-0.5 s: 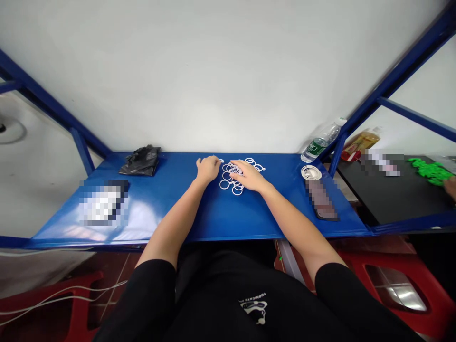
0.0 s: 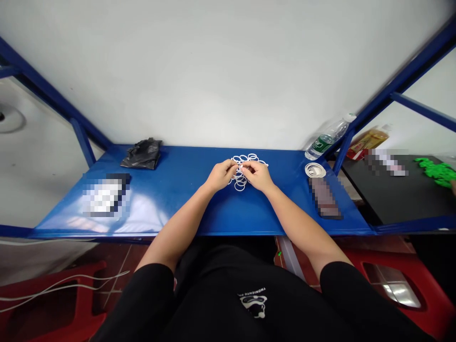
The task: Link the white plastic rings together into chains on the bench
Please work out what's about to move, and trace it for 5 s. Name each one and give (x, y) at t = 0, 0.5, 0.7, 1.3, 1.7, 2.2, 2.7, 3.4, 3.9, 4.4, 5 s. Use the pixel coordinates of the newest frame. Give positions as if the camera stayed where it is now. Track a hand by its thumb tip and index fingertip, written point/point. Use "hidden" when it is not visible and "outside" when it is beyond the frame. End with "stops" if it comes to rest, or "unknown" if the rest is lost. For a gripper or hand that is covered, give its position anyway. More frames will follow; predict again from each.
white plastic ring: (238, 167) (240, 171) (242, 170) (204, 164) stops
white plastic ring: hidden hidden hidden (224, 170) (235, 170) (238, 172) (237, 168) (193, 170) stops
white plastic ring: hidden hidden hidden hidden hidden hidden (225, 185) (225, 185) (233, 170) (238, 173) (211, 158)
left hand: (237, 166)/(236, 170) (241, 170)/(242, 172) (239, 168)/(240, 169) (227, 166)/(226, 167) (235, 165)/(236, 167) (239, 169)/(240, 170) (236, 163)/(236, 164) (226, 176)/(224, 175) (231, 168)/(230, 170) (236, 170)/(233, 173) (213, 155)/(215, 156)

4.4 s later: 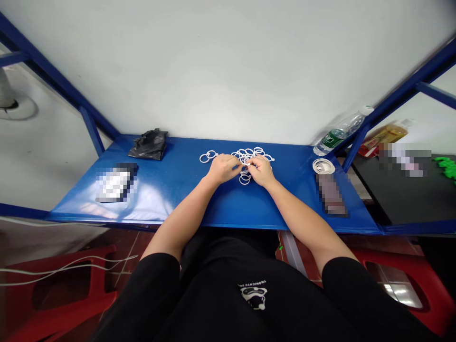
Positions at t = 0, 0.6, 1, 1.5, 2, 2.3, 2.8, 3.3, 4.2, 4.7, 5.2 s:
white plastic ring: (244, 166) (217, 150) (209, 152) (200, 154) stops
white plastic ring: hidden hidden hidden (234, 155) (246, 161) (246, 161) (250, 163) (209, 147) stops
white plastic ring: hidden hidden hidden hidden hidden hidden hidden hidden (234, 165) (243, 165) (243, 165)
left hand: (241, 163)/(239, 166) (219, 148)/(220, 149) (232, 160)/(236, 154) (235, 159)/(235, 161) (247, 168)/(247, 163) (247, 168)/(247, 163) (248, 169)/(252, 166) (215, 148)/(213, 148) (233, 160)/(236, 163) (244, 165)/(245, 166) (244, 164)/(245, 165)
right hand: (248, 165)/(245, 168) (250, 159)/(247, 153) (250, 159)/(247, 155) (249, 160)/(247, 156) (249, 160)/(245, 158) (251, 162)/(244, 160) (256, 160)/(249, 161) (249, 161)/(246, 151) (243, 165)/(241, 160) (248, 165)/(243, 164) (248, 166)/(243, 165)

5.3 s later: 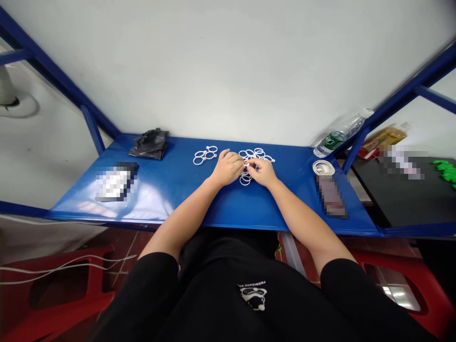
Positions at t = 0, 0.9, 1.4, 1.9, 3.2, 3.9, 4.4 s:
white plastic ring: (244, 165) (218, 148) hidden hidden hidden hidden hidden
white plastic ring: hidden (229, 159) (230, 158) (238, 151) (227, 148) stops
left hand: (244, 164)/(245, 166) (224, 149)/(222, 149) (234, 164)/(233, 164) (237, 156)/(237, 157) (253, 169)/(252, 172) (250, 163)/(248, 168) (250, 163)/(249, 167)
right hand: (249, 167)/(244, 166) (252, 162)/(248, 149) (249, 162)/(245, 155) (248, 161)/(245, 154) (255, 162)/(251, 162) stops

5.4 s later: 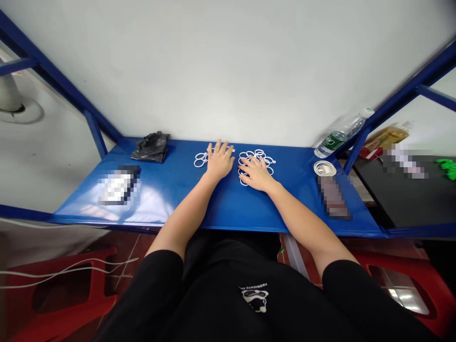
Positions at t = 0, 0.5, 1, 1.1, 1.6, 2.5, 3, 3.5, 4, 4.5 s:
white plastic ring: hidden hidden (244, 161) (244, 162) (246, 164) (242, 166) (238, 167) (228, 153) (217, 152) (216, 152)
left hand: (232, 158)/(234, 149) (223, 158)/(223, 154) (244, 167)/(245, 163) (243, 164)/(244, 164) (244, 164)/(244, 165) (239, 165)/(244, 168) (236, 167)/(241, 170) (223, 154)/(229, 151) (215, 156)/(218, 149) (235, 161)/(236, 156)
right hand: (240, 176)/(237, 169) (248, 169)/(242, 168) (251, 164)/(243, 151) (250, 164)/(243, 154) (248, 163)/(242, 158) (248, 165)/(241, 162) (244, 168)/(237, 166) (245, 166)/(241, 159) (253, 168)/(247, 162) (250, 164)/(248, 165)

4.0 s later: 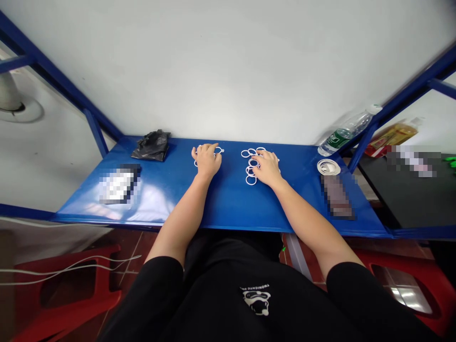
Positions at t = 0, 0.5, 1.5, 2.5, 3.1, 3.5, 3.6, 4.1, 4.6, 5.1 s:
white plastic ring: hidden (255, 162) (249, 163) (219, 155) hidden hidden hidden hidden hidden hidden
white plastic ring: hidden hidden hidden hidden (249, 166) (245, 166) (244, 166) (228, 163) (213, 154) hidden
left hand: (217, 154)/(220, 147) (237, 160)/(238, 154) (243, 164)/(250, 160) (216, 156)/(221, 153) (245, 165)/(252, 160) (242, 164)/(249, 164) (240, 165)/(246, 165) (227, 156)/(233, 158) (214, 151)/(215, 151) (242, 168)/(241, 166)
right hand: (254, 167)/(249, 160) (252, 162)/(250, 163) (250, 165)/(247, 167) (248, 172)/(249, 175) (251, 160)/(248, 163) (250, 162)/(245, 163) (248, 163)/(244, 164) (245, 166)/(241, 160) (250, 168)/(247, 166) (247, 171)/(244, 171)

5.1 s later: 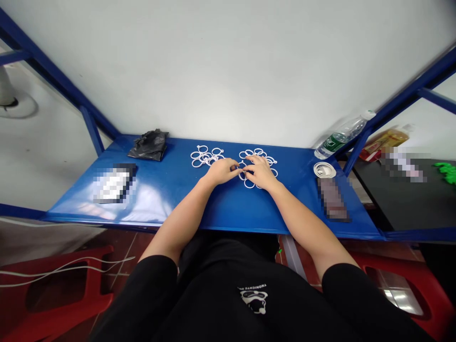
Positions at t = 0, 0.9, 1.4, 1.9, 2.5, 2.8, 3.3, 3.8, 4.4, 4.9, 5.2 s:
white plastic ring: (242, 174) (247, 168) (210, 145) hidden hidden hidden hidden hidden hidden hidden hidden
white plastic ring: hidden hidden (241, 167) (240, 162) (244, 169) (245, 169) (246, 167) (213, 155) hidden hidden hidden
white plastic ring: hidden (252, 186) (252, 186) (252, 186) (252, 186) (252, 186) (252, 186) (252, 186) (253, 166) (246, 171) (246, 172)
left hand: (240, 169)/(239, 167) (246, 169)/(244, 173) (215, 148)/(213, 150) (237, 161)/(236, 161) (242, 168)/(241, 170) (242, 167)/(241, 170) (243, 166)/(243, 167) (216, 153)/(212, 156) (251, 173)/(250, 167) (245, 166)/(241, 171) (246, 167)/(241, 172)
right hand: (245, 172)/(242, 173) (251, 167)/(247, 169) (245, 172)/(241, 167) (244, 168)/(240, 169) (247, 166)/(240, 165) (249, 167)/(241, 166) (251, 167)/(242, 160) (249, 182)/(248, 184) (253, 163)/(252, 161) (250, 169)/(246, 168) (251, 169)/(248, 172)

